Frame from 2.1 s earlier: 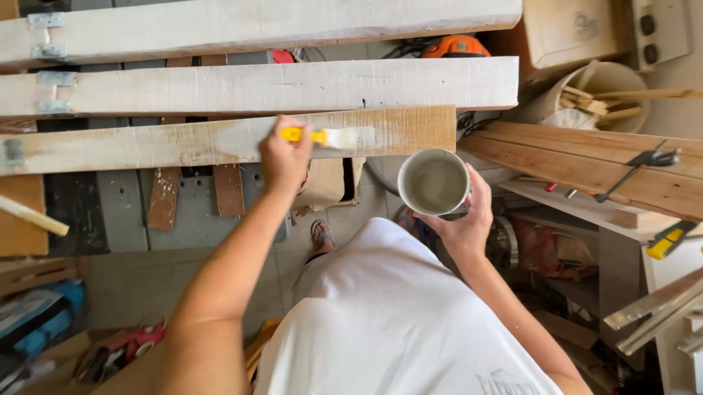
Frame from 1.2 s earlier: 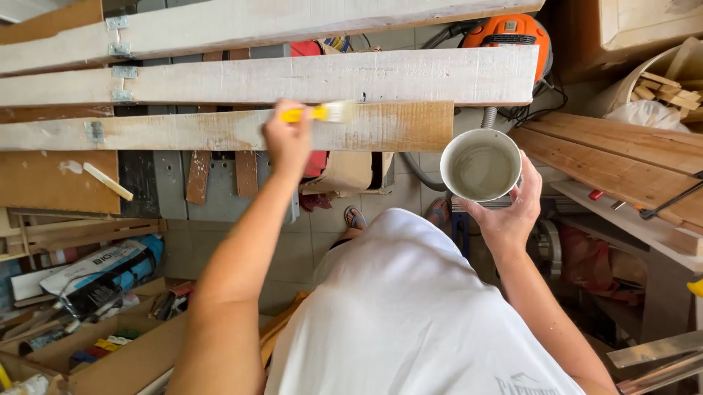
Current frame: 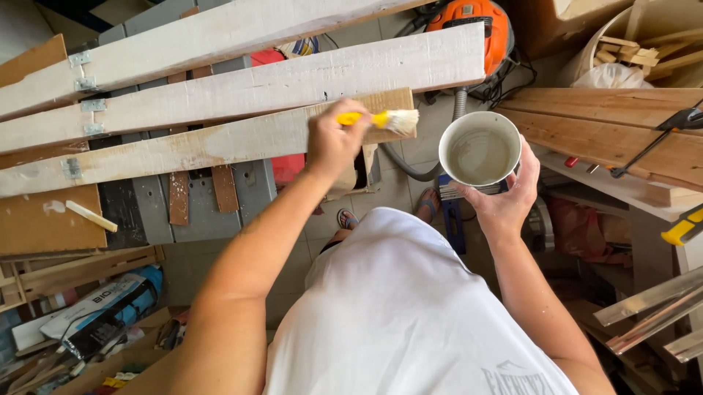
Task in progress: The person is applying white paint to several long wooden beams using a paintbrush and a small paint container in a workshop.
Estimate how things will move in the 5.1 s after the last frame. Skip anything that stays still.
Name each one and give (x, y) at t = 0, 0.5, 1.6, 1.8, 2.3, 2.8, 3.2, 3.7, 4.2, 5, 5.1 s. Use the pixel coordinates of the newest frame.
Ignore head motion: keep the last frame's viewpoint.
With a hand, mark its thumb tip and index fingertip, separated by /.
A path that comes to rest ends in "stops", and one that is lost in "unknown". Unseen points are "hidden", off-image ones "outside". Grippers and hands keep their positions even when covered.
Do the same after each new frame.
yellow-handled paintbrush: (377, 120) (370, 138) (365, 216) (338, 134) (369, 111) (384, 140) (384, 113) (341, 111) (400, 157) (327, 129) (329, 132)
small paint can: (480, 151) (475, 156) (406, 181) (440, 152) (460, 150) (470, 146) (472, 145) (467, 147) (433, 157) (485, 143) (482, 143)
left hand: (371, 117)/(365, 121) (364, 152)/(360, 152) (376, 203)/(362, 210) (333, 130)/(333, 132) (369, 121)/(365, 116) (392, 148)/(384, 144) (390, 138)/(384, 135) (341, 128)/(336, 123) (396, 179)/(385, 190) (309, 122)/(311, 120) (307, 124)/(307, 125)
right hand: (451, 183)/(522, 138) (445, 187)/(513, 139) (408, 205)/(420, 149) (435, 179)/(466, 130) (445, 175)/(494, 130) (450, 172)/(507, 128) (450, 171)/(507, 128) (449, 175)/(504, 131) (432, 193)/(448, 127) (461, 156)/(503, 132) (460, 155)/(508, 129)

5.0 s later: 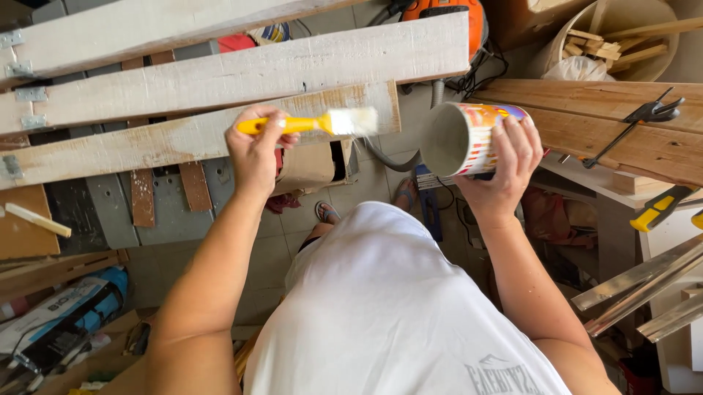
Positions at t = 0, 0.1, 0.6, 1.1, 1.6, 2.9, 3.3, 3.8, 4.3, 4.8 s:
yellow-handled paintbrush: (310, 124) (311, 127) (356, 125) (315, 98) (333, 93) (314, 137) (303, 177) (272, 195) (207, 143) (276, 99)
small paint can: (472, 139) (469, 139) (457, 131) (458, 129) (465, 121) (449, 130) (400, 143) (329, 183) (369, 165) (415, 165)
left hand: (290, 116)/(291, 114) (287, 118)/(286, 119) (345, 119)/(341, 126) (305, 89)/(301, 93) (323, 72)/(317, 85) (307, 146)/(304, 148) (281, 182)/(269, 182) (270, 198)/(262, 192) (194, 150)/(191, 149) (273, 97)/(279, 100)
right hand: (448, 152)/(491, 128) (446, 151)/(496, 125) (435, 148)/(496, 116) (439, 151)/(499, 115) (443, 147)/(508, 109) (421, 166)/(485, 107) (378, 184)/(435, 119) (324, 233)/(345, 151) (351, 202)/(391, 141) (399, 203)/(445, 145)

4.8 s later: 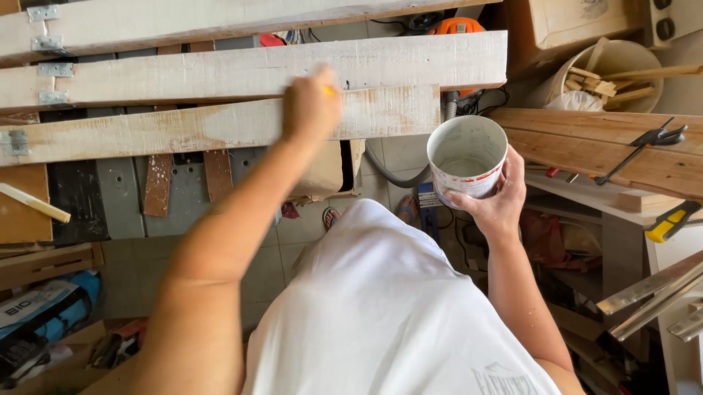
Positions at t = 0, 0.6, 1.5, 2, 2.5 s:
yellow-handled paintbrush: (330, 91) (324, 90) (384, 130) (371, 148) (383, 113)
small paint can: (467, 160) (489, 147) (515, 138) (506, 135) (500, 133)
left hand: (326, 89)/(333, 92) (321, 89)/(325, 87) (372, 124)/(368, 127) (364, 167)/(365, 164) (377, 129)/(377, 124)
right hand: (449, 195)/(497, 142) (474, 184)/(519, 131) (480, 173)/(543, 119) (477, 173)/(533, 119) (472, 174)/(530, 117)

